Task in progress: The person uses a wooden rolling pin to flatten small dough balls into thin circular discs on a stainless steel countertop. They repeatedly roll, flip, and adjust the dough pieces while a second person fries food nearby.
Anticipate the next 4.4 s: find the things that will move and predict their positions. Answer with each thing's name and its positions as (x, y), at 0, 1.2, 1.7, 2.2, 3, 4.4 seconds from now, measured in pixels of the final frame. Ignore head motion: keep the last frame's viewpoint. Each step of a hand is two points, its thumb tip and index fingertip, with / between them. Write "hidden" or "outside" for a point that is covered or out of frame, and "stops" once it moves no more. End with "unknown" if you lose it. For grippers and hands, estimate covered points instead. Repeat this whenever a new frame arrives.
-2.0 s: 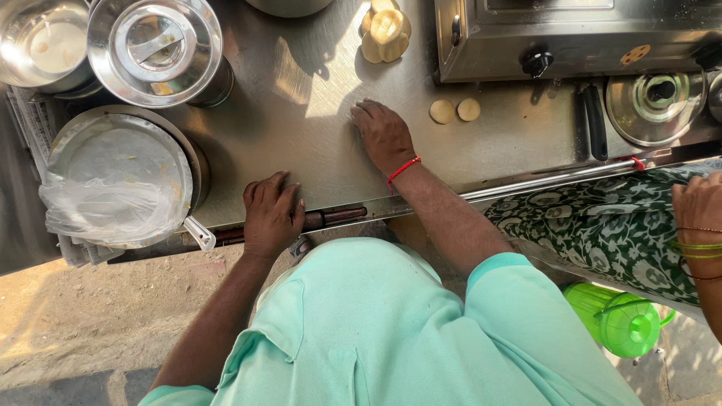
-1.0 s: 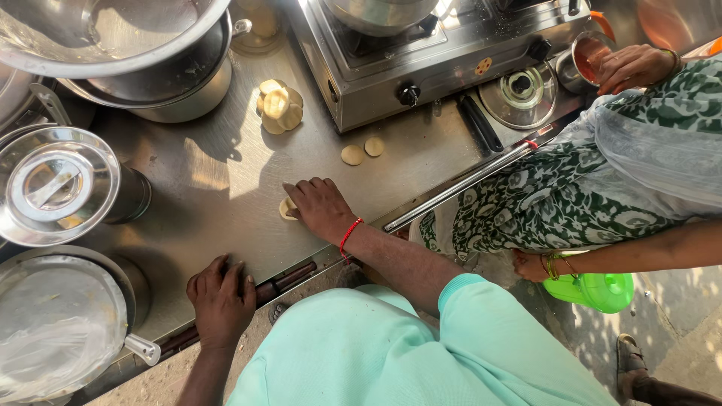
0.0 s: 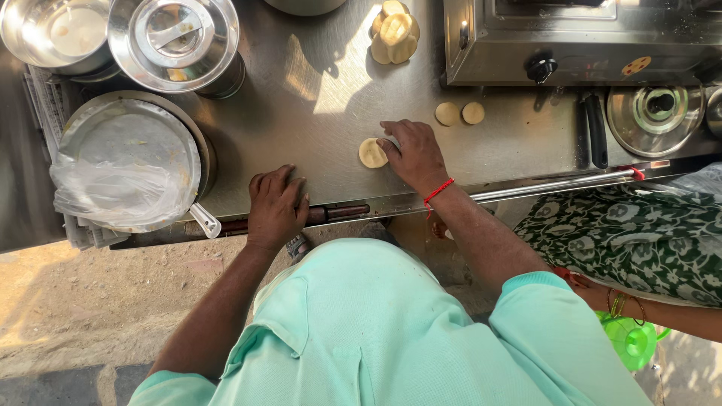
small dough disc: (373, 152) (407, 62) stops
small dough disc: (447, 114) (425, 116) (366, 168) (370, 132) (364, 150) (371, 49)
small dough disc: (473, 113) (473, 113) (473, 113) (473, 113) (473, 113) (443, 130)
right hand: (375, 145)/(379, 129) (423, 121)/(424, 108) (356, 211)/(364, 165) (375, 136)/(371, 115) (367, 162)/(364, 136) (436, 133)/(444, 122)

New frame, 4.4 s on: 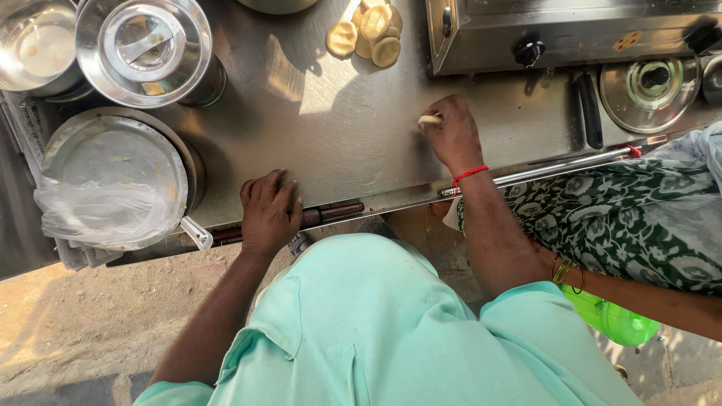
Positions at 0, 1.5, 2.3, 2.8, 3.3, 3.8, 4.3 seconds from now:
small dough disc: (430, 121) (353, 149) (357, 169) (371, 173) (390, 122) (381, 158) (376, 144)
right hand: (424, 124)/(431, 113) (347, 170)/(350, 143) (355, 174)/(354, 158) (367, 181)/(367, 169) (393, 128)/(388, 115) (366, 210)/(376, 164) (376, 143)/(381, 134)

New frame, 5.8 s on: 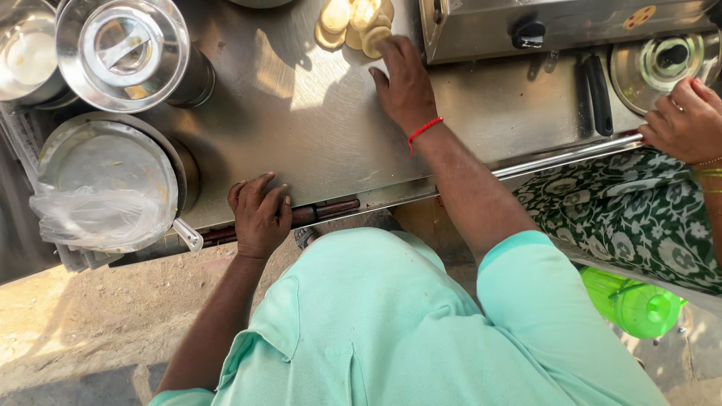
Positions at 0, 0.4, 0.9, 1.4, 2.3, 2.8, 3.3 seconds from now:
dark wooden rolling pin: (287, 220) (287, 220) (287, 220) (290, 214) (368, 217) (356, 195) (340, 183)
left hand: (285, 199)/(285, 189) (262, 217)/(258, 206) (223, 245)/(194, 236) (214, 239)/(200, 232) (317, 235)/(322, 216) (317, 211)/(321, 193) (328, 187)/(326, 171)
right hand: (371, 69)/(376, 40) (337, 161)/(331, 146) (353, 215)/(351, 201) (352, 213)/(350, 196) (447, 224)/(450, 205) (607, 154)/(615, 141) outside

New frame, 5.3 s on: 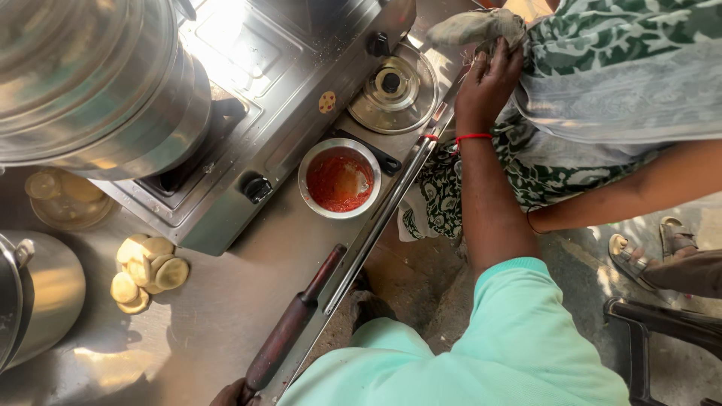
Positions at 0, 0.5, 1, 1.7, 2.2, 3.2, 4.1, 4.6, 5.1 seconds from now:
dark wooden rolling pin: (281, 342) (419, 350) (410, 360) (413, 362) outside outside outside outside outside
grey checked cloth: (476, 32) (544, 399) (454, 328) (446, 351) (449, 292) (376, 205) stops
left hand: (256, 387)/(247, 374) (371, 382)/(366, 370) (369, 391)/(361, 389) (379, 389)/outside outside outside outside outside outside
right hand: (484, 58)/(505, 42) outside/(593, 382) (475, 344)/(478, 325) (449, 375)/(446, 368) (458, 301)/(454, 287) (137, 305)/(139, 278) outside outside (273, 309)/(254, 293)

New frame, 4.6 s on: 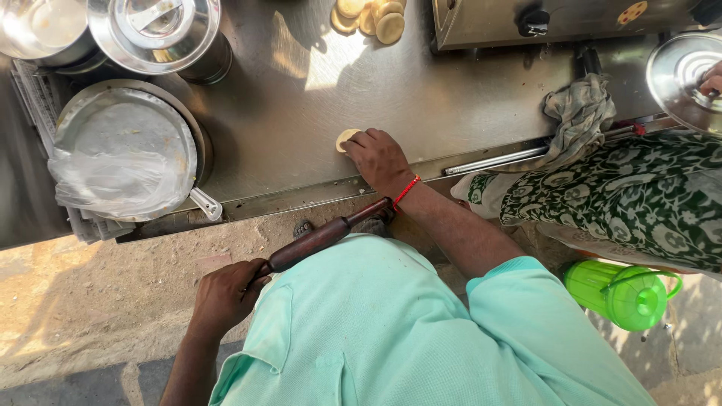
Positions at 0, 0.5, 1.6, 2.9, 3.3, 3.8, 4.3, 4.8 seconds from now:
small dough disc: (349, 140) (336, 129) (336, 129) (336, 129) (324, 133) stops
dark wooden rolling pin: (309, 245) (296, 240) (309, 235) (328, 232) (321, 241) (334, 233) (331, 231) (341, 169)
grey checked cloth: (578, 116) (578, 116) (517, 103) (618, 118) stops
left hand: (264, 278)/(262, 263) (258, 275)/(254, 261) (272, 267)/(268, 253) (283, 264)/(280, 248) (280, 276)/(276, 259) (286, 263)/(285, 248) (284, 262)/(284, 248) (293, 197)/(290, 183)
right hand: (347, 147)/(342, 140) (449, 104)/(473, 71) (508, 77)/(519, 63) (433, 143)/(433, 120) (327, 131)/(314, 118) (359, 152)/(350, 133) (325, 190)/(321, 131) (390, 162)/(384, 139)

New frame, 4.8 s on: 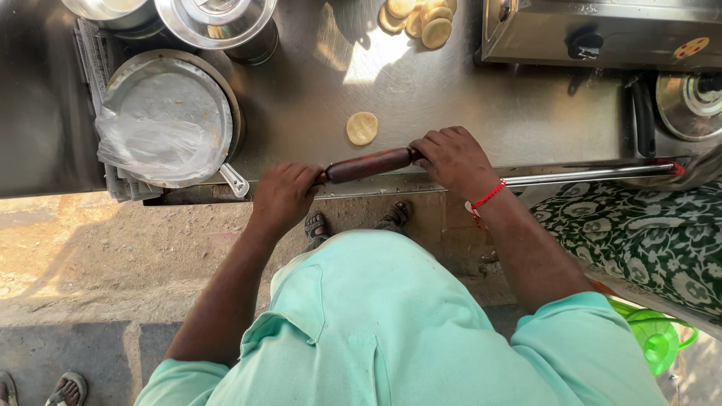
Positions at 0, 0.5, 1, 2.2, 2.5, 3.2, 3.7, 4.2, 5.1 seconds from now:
dark wooden rolling pin: (368, 166) (356, 120) (356, 120) (360, 188) (365, 127) (364, 143) (356, 187) (357, 182) (361, 138)
left hand: (317, 186)/(317, 172) (326, 149)/(297, 108) (332, 134)/(293, 92) (305, 196)/(310, 180) (315, 138)/(314, 118) (343, 167)/(309, 119) (304, 196)/(306, 180) (306, 192)/(307, 177) (338, 161)/(306, 114)
right hand: (416, 167)/(413, 143) (391, 147)/(406, 104) (387, 145)/(412, 98) (415, 131)/(420, 121) (403, 137)/(415, 117) (397, 178)/(421, 130) (367, 126)/(367, 115) (418, 125)/(420, 114) (393, 172)/(417, 123)

